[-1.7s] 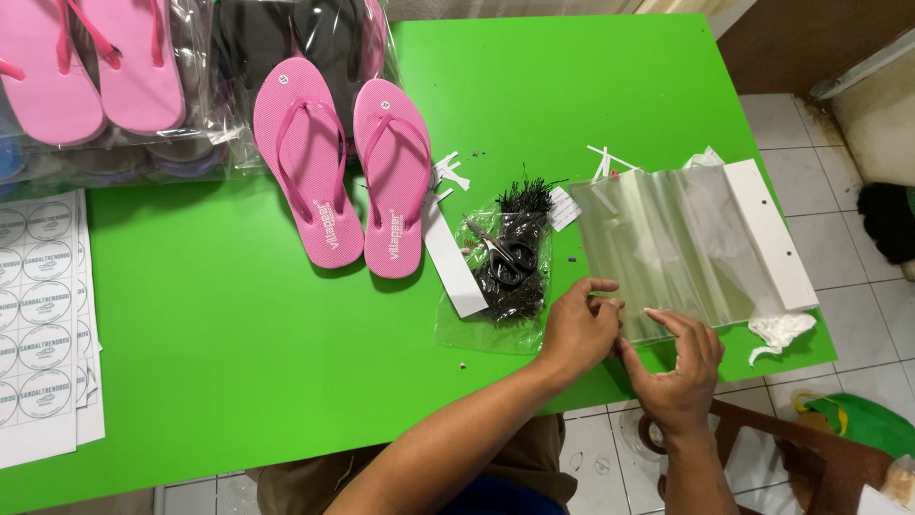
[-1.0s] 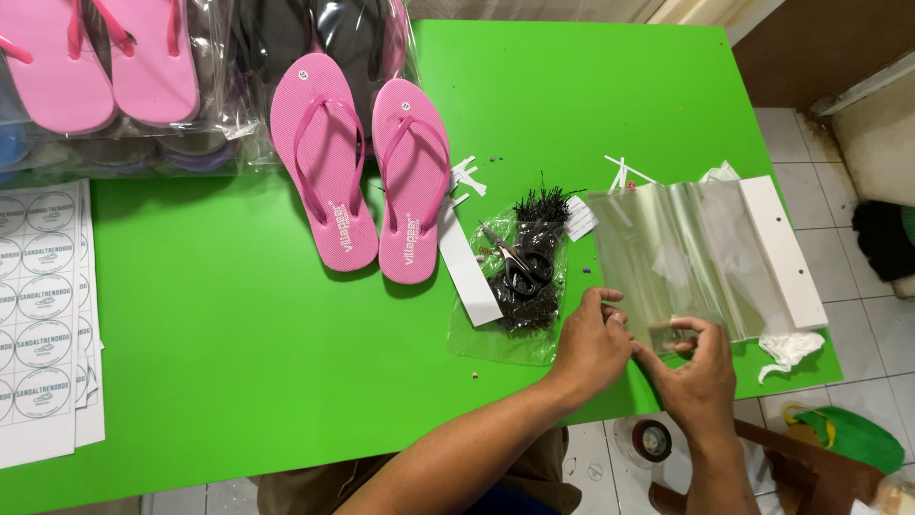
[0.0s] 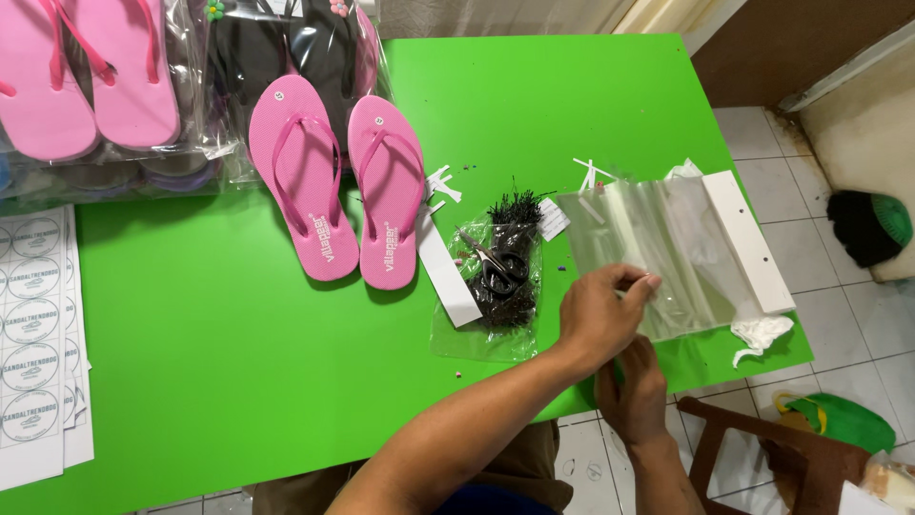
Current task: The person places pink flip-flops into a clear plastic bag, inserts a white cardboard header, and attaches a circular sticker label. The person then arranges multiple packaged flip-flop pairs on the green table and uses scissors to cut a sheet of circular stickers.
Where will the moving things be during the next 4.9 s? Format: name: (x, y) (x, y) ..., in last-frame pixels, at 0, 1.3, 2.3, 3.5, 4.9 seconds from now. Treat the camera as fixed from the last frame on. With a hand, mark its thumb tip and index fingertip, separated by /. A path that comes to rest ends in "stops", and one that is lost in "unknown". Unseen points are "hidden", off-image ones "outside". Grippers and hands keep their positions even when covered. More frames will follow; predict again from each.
pink flip-flop: (302, 176) (302, 176) (302, 176) (349, 145) (343, 137)
pink flip-flop: (387, 190) (387, 190) (387, 190) (441, 133) (433, 141)
clear plastic bag with white header: (672, 257) (228, 320) (199, 336) stops
left hand: (656, 278)/(648, 282) outside (333, 242)/(278, 223) (372, 234)/(343, 194) (384, 236)/(372, 224)
right hand: (604, 357)/(606, 342) (363, 264)/(359, 275) (385, 226)/(430, 200) (443, 197)/(438, 188) (417, 200)/(429, 185)

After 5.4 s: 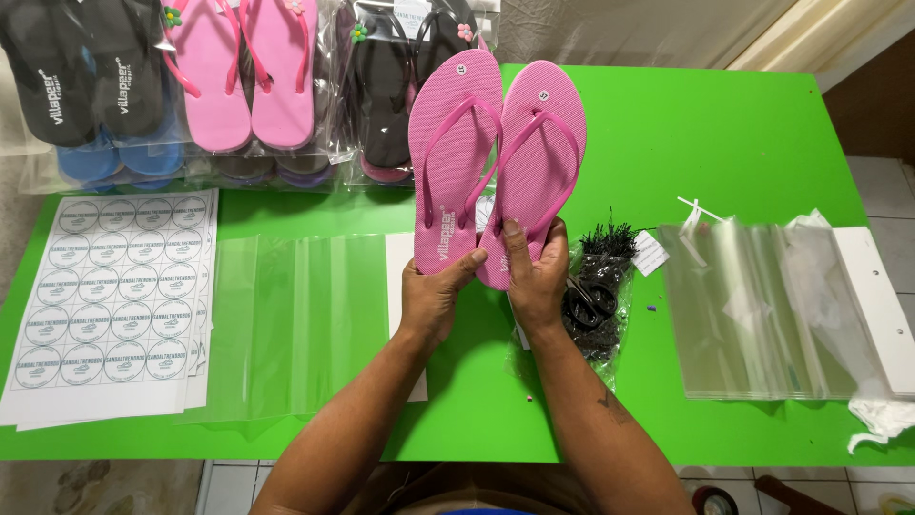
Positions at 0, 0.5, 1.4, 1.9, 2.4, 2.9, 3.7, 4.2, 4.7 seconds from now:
pink flip-flop: (452, 160) (485, 163) (557, 239) (591, 195) (592, 196) (578, 200) (528, 233) (528, 233) (527, 253)
pink flip-flop: (533, 170) (558, 196) (571, 317) (585, 275) (585, 273) (576, 279) (555, 301) (542, 300) (534, 330)
clear plastic bag with white header: (310, 326) (310, 326) (310, 326) (320, 312) (318, 306) (315, 306) (336, 311) (359, 328) (353, 331)
left hand: (480, 254)/(468, 240) (485, 265)/(481, 242) (486, 300)/(489, 273) (431, 288)/(408, 252) (420, 284)/(407, 245) (396, 289)/(397, 255) (429, 287)/(434, 239) (445, 302)/(451, 254) (439, 305)/(440, 274)
right hand: (513, 226)/(523, 211) (618, 220)/(581, 190) (640, 237)/(625, 231) (672, 208)/(659, 208) (674, 209)/(659, 208) (658, 214)/(641, 211) (594, 214)/(585, 228) (589, 224)/(579, 225) (584, 258)/(582, 252)

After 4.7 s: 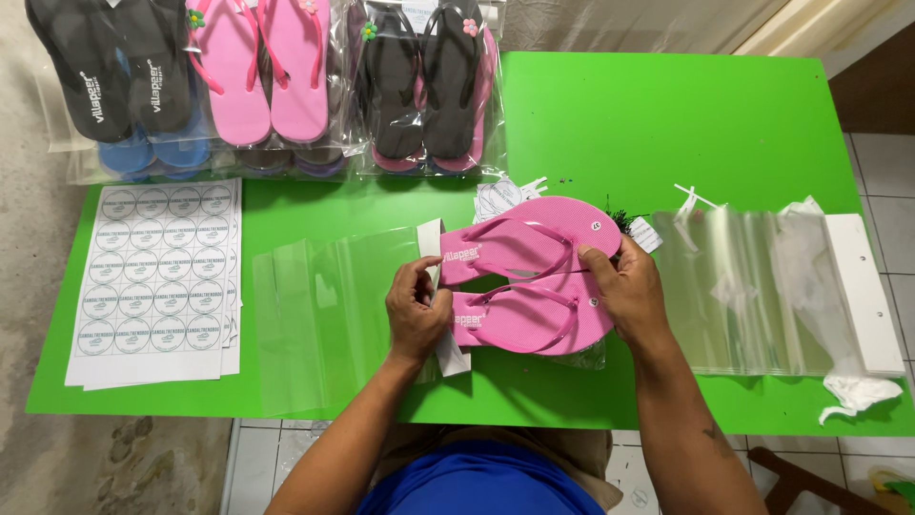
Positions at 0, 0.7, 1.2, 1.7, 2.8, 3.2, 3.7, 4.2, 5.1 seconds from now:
pink flip-flop: (526, 240) (518, 254) (500, 260) (452, 279) (430, 279) (427, 292) (420, 277) (402, 257) (394, 274)
pink flip-flop: (529, 318) (519, 333) (490, 339) (467, 356) (395, 320) (370, 316) (370, 316) (362, 303) (362, 328)
clear plastic bag with white header: (355, 315) (341, 321) (363, 293) (355, 281) (347, 290) (346, 301) (339, 287) (376, 289) (395, 310)
left hand: (438, 291)/(439, 261) (437, 285)/(424, 263) (470, 294)/(462, 275) (452, 326)/(440, 282) (436, 392)/(420, 346) (450, 355)/(433, 294) (432, 314)/(425, 292) (476, 352)/(472, 325) (303, 256)/(284, 252)
right hand: (582, 247)/(582, 240) (581, 263)/(572, 254) (565, 270)/(557, 257) (529, 295)/(515, 313) (461, 355)/(450, 356) (497, 345)/(515, 341) (488, 325)/(489, 339) (484, 327)/(476, 315) (464, 330)/(460, 328)

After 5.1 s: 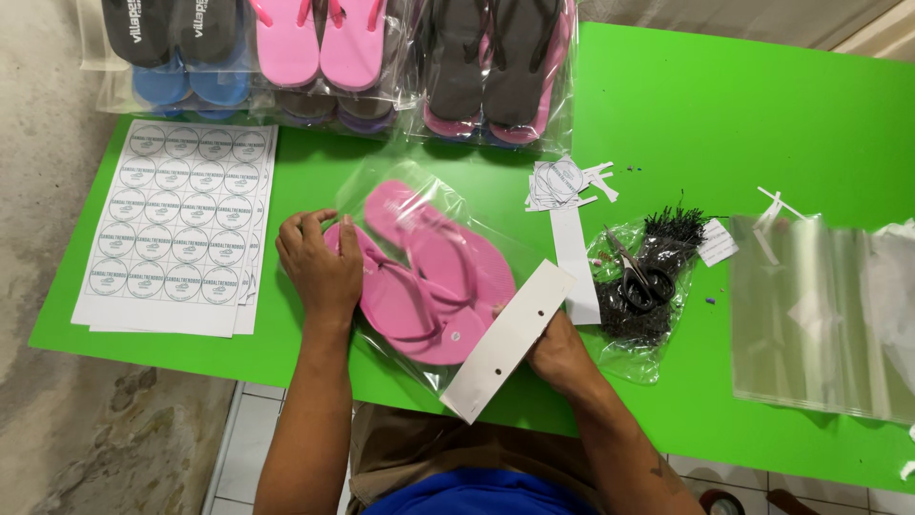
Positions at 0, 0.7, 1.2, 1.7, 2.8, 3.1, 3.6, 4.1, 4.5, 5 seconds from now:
pink flip-flop: (440, 249) (443, 228) (443, 227) (443, 227) (425, 219) (413, 227) (403, 222) stops
pink flip-flop: (405, 300) (408, 289) (406, 292) (392, 280) (377, 277) (376, 278) (365, 280) (362, 278) (359, 277) (370, 285)
clear plastic bag with white header: (440, 286) (433, 271) (433, 271) (423, 263) (412, 258) (408, 258) (403, 259) (406, 263) (405, 265) (412, 273)
left hand: (350, 219)/(330, 214) (365, 218)/(333, 215) (360, 214)/(336, 212) (516, 403)/(485, 375) (504, 297)/(505, 265) (504, 330)/(513, 293) (477, 379)/(478, 361) (480, 379)/(481, 382) (480, 372)/(456, 359) (311, 217)/(285, 217)
right hand: (507, 316)/(502, 314) (497, 339)/(500, 307) (474, 350)/(471, 320) (485, 357)/(476, 307) (499, 300)/(506, 263) (490, 301)/(499, 242) (487, 327)/(493, 290) (447, 329)/(480, 292) (462, 330)/(480, 296) (457, 387)/(473, 385)

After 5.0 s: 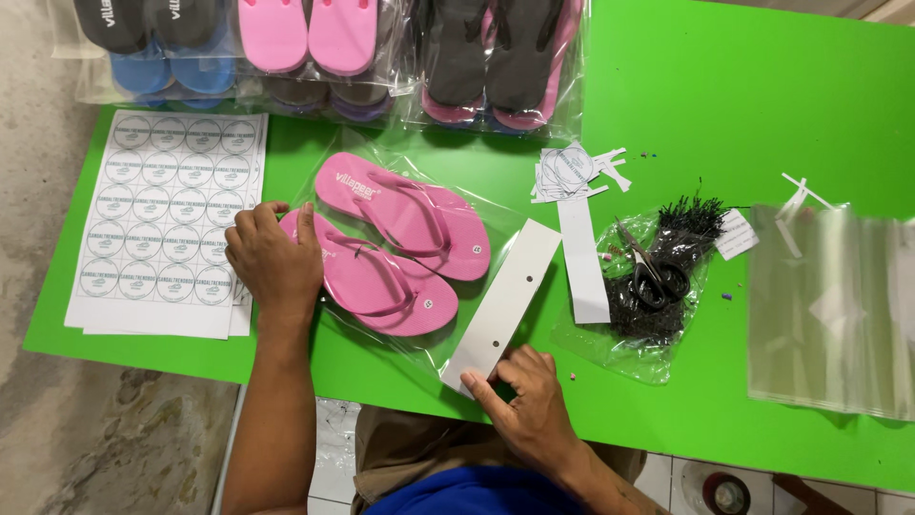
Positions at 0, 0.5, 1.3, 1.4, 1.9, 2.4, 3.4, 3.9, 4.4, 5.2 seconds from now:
right hand: (463, 383)/(479, 380) (481, 376)/(502, 383) (561, 178)/(599, 150) (562, 178)/(599, 153) (582, 159)/(593, 161) (604, 151)/(613, 153) (585, 194)/(593, 149) (588, 187)/(593, 156) (582, 184)/(595, 155) (590, 171)/(597, 164)

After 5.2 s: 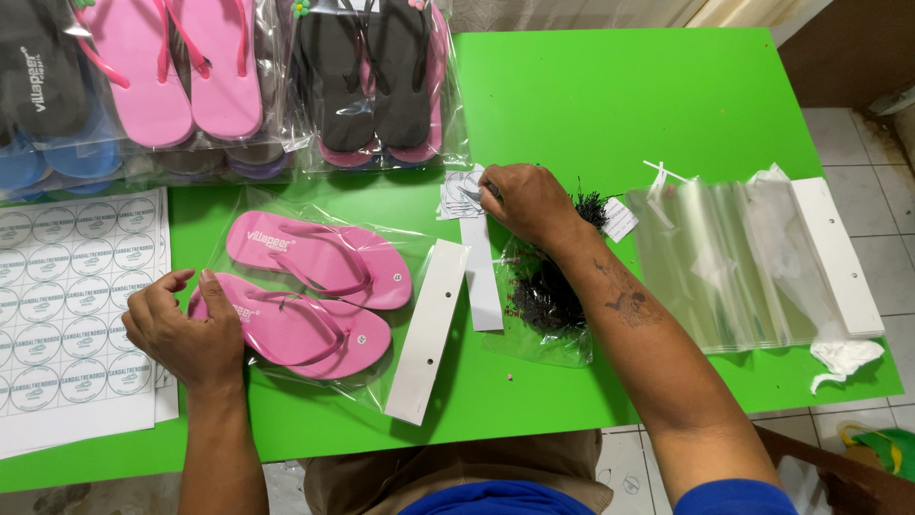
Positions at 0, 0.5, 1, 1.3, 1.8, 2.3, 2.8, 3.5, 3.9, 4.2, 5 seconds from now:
circular sticker label: (476, 182) (483, 182) (506, 209) (505, 228) (497, 229) (480, 270) (483, 268) (485, 267) (479, 254) (485, 269) (475, 257)
left hand: (206, 282)/(189, 286) (204, 284)/(189, 289) (197, 298)/(187, 300) (269, 288)/(265, 291) (453, 237)/(447, 219) (458, 271)/(450, 248) (459, 269)/(453, 245) (464, 274)/(464, 255) (474, 275)/(464, 272) (479, 282)/(470, 284) (454, 257)/(458, 260)
right hand: (482, 194)/(488, 187) (489, 173)/(498, 173) (540, 207)/(531, 213) (539, 219)/(535, 231) (510, 245)/(521, 225) (501, 272)/(505, 268) (501, 270)/(505, 266) (499, 271)/(502, 262) (503, 262)/(494, 270) (504, 257)/(500, 257) (506, 258)/(499, 271)

